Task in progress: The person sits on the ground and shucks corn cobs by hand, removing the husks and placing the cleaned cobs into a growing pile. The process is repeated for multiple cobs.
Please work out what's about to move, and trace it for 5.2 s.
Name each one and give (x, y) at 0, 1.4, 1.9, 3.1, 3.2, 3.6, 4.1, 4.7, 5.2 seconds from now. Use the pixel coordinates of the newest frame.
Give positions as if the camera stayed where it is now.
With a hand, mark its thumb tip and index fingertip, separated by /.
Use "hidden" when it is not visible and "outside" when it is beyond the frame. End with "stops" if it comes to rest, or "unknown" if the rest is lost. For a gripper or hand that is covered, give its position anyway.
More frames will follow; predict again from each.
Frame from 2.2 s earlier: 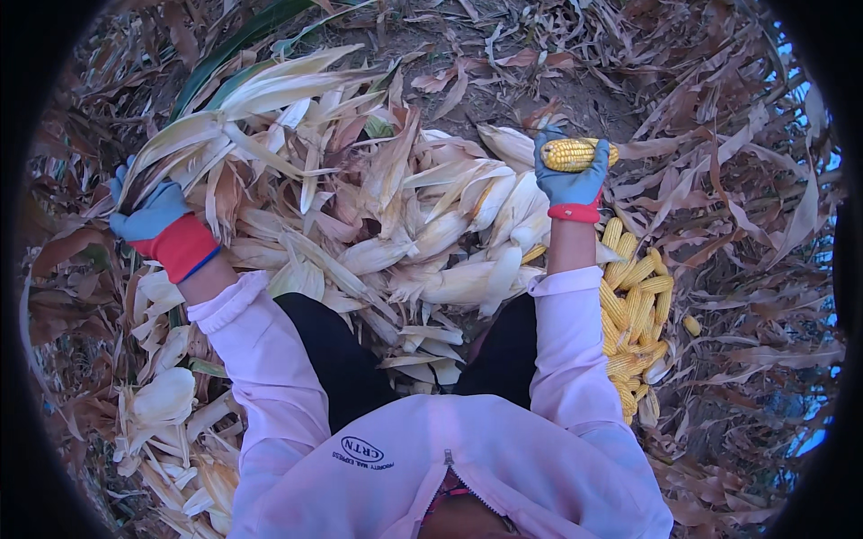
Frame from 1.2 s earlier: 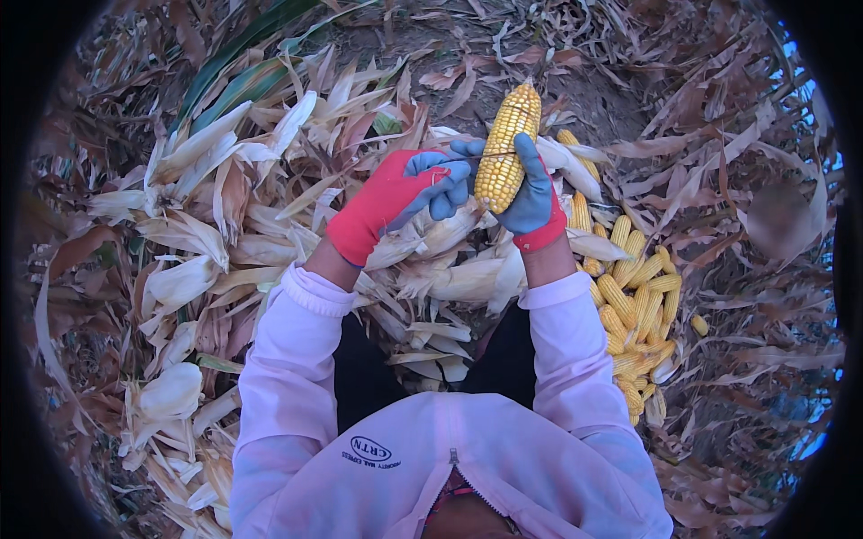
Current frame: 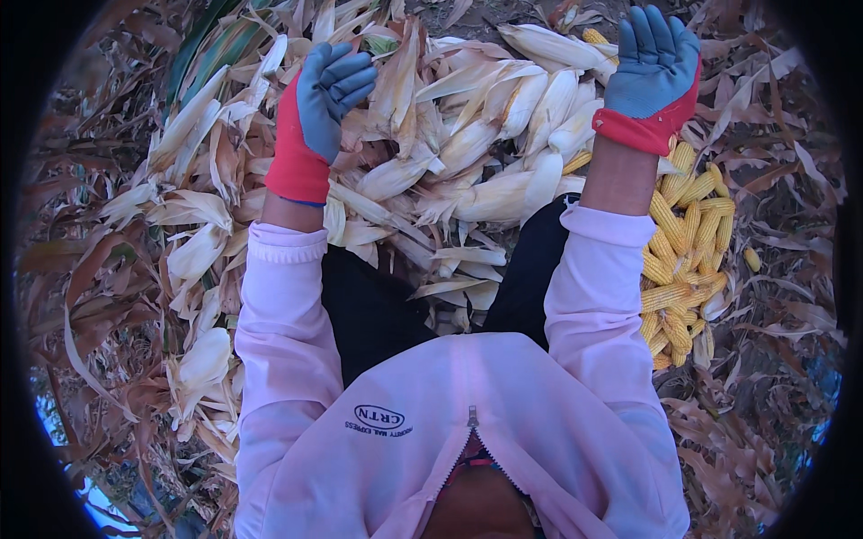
large tan corn husk: hidden (471, 143) (473, 113) (535, 40) (539, 24) (527, 36) (475, 51) (405, 71) (434, 64)
left hand: (322, 50)/(350, 49) (478, 171)/(458, 128) (485, 143)/(464, 124) (484, 82)/(467, 13) (468, 89)/(452, 41) (373, 1)/outside (347, 40)/(375, 20) (274, 34)/(312, 30) (298, 15)/(354, 7)
right hand: (691, 47)/(667, 21) (692, 49)/(663, 21) (721, 65)/(702, 39) (660, 51)/(644, 33) (679, 66)/(666, 45) (666, 65)/(646, 42) (638, 32)/outside (551, 16)/(515, 35) (565, 30)/(539, 34)

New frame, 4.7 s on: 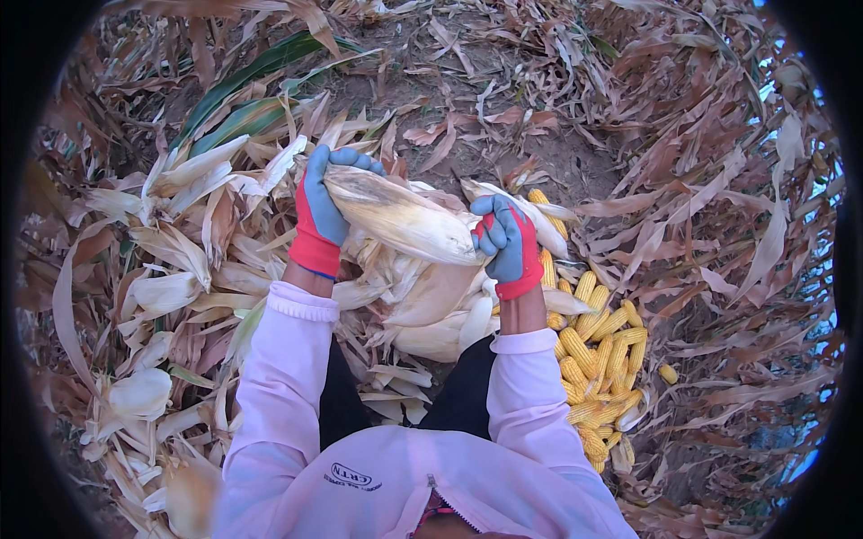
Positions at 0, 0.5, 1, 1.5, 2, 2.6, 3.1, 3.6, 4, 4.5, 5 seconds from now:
large tan corn husk: (402, 218) (420, 217) (453, 206) (434, 234) (445, 212) (419, 245) (456, 249) (469, 216) (395, 157) (173, 213) (173, 213)
left hand: (322, 149)/(351, 161) (361, 156)/(394, 168) (352, 169)/(390, 172) (367, 180)/(398, 192) (351, 147)/(403, 166) (371, 145)/(400, 166) (447, 216)/(438, 193) (470, 254)/(465, 188) (360, 144)/(352, 134) (304, 128)/(338, 130) (313, 138)/(347, 139)
right hand: (506, 198)/(480, 209) (513, 201)/(493, 201) (578, 220)/(551, 218) (539, 214)/(531, 253) (522, 215)/(510, 206) (482, 229)/(473, 253) (473, 234)/(474, 247) (526, 195)/(502, 184) (541, 195)/(529, 181) (461, 245)/(484, 243) (430, 259)/(449, 247)

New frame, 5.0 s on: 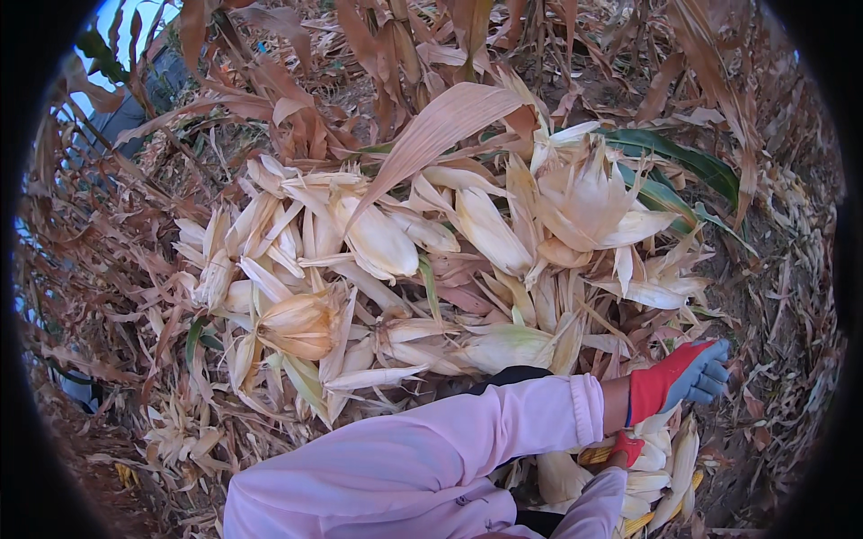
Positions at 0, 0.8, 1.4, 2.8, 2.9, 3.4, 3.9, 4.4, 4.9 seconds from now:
yellow corn ear with thin white husk: (597, 454) (719, 475) (727, 475) (728, 459) (724, 449) (730, 495) (696, 334) (725, 423) (725, 498)
left hand: (721, 336)/(725, 358) (689, 453)/(680, 459) (703, 387)/(714, 382) (704, 366)/(712, 366) (699, 356)/(707, 359) (710, 380)/(720, 391) (667, 255)/(706, 272) (705, 352)/(709, 359) (674, 461)/(695, 428)
right hand: (620, 432)/(634, 440) (713, 492)/(715, 474) (686, 468)/(682, 443) (697, 464)/(700, 439) (697, 479)/(704, 448) (691, 473)/(675, 467) (702, 520)/(711, 503) (696, 436)/(698, 415) (715, 463)/(729, 429)

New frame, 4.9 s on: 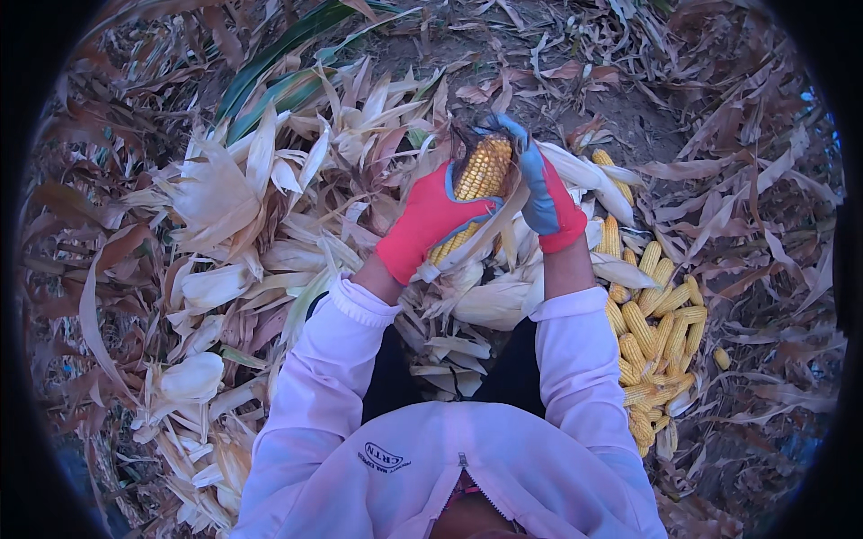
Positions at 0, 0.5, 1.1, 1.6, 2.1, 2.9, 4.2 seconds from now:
yellow corn ear with thin white husk: (472, 193) (476, 202) (398, 169) (344, 151) (363, 161) (427, 172) (668, 210)
left hand: (491, 205)/(473, 163) (483, 225)/(455, 156) (411, 148)/(418, 135) (284, 126)/(327, 100) (346, 124)/(359, 115) (431, 141)/(425, 136) (341, 130)/(309, 112)
right hand: (520, 154)/(502, 118) (505, 152)/(510, 149) (619, 151)/(603, 144) (534, 148)/(525, 141) (553, 151)/(541, 147) (425, 228)/(454, 167) (688, 191)/(678, 178)

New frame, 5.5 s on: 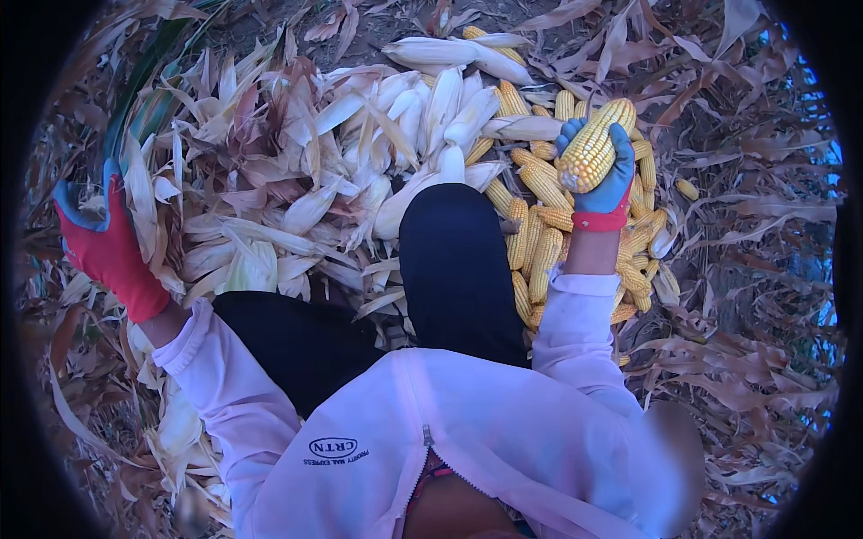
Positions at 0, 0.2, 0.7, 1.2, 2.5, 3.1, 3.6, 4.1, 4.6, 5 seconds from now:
yellow corn ear with thin white husk: (596, 146) (647, 247) (634, 304) (634, 304) hidden hidden hidden hidden hidden hidden
corn ear with long cream husk: (472, 119) (472, 119) (472, 119) (469, 117) (315, 77) (231, 82) (202, 127) (210, 122) (228, 108) (197, 116)
left hand: (111, 169)/(74, 174) (116, 204)/(81, 199) (270, 129)/(244, 95) (282, 140)/(257, 101) (339, 113)/(333, 73) (259, 84)/(248, 65) (178, 119)/(181, 113) (176, 121)/(187, 109) (207, 99)/(216, 86) (181, 116)/(183, 104)
right hand: (620, 133)/(585, 120) (668, 242)/(654, 228) (547, 140)/(534, 130) (457, 127)/(484, 137) (357, 26)/(336, 27) outside (514, 6)/outside (319, 150)/(314, 85) (307, 75)/(293, 64) outside

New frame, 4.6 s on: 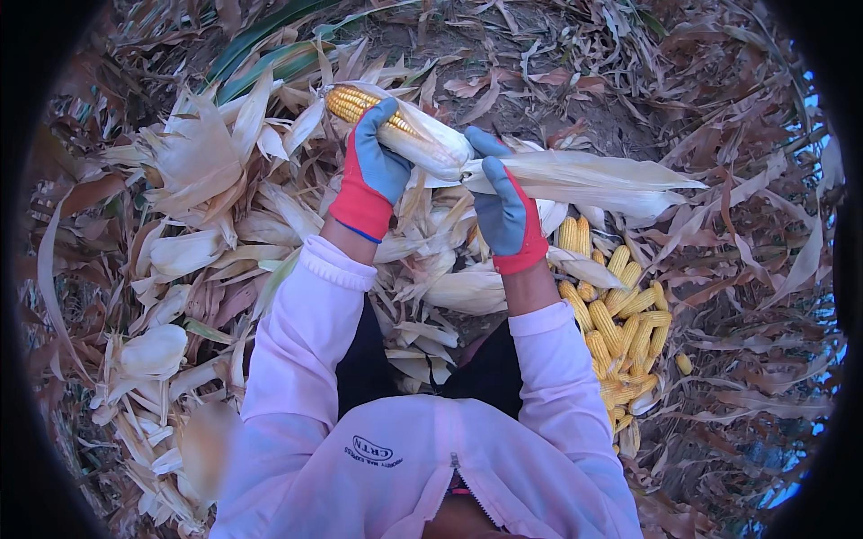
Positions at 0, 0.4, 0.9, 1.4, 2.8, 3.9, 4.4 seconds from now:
corn ear with long cream husk: (399, 129) (368, 114) (352, 112) (422, 123) (432, 123) (410, 134) (356, 113)
left hand: (385, 106)/(393, 96) (352, 101)/(355, 88) (331, 102)/(358, 72) (377, 95)/(433, 98) (443, 147)/(434, 123) (399, 110)/(420, 101) (334, 94)/(344, 81)
right hand: (493, 163)/(481, 141) (603, 154)/(578, 137) (588, 162)/(560, 149) (439, 202)/(445, 168) (442, 184)/(461, 155) (514, 155)/(498, 155) (531, 146)/(514, 143)

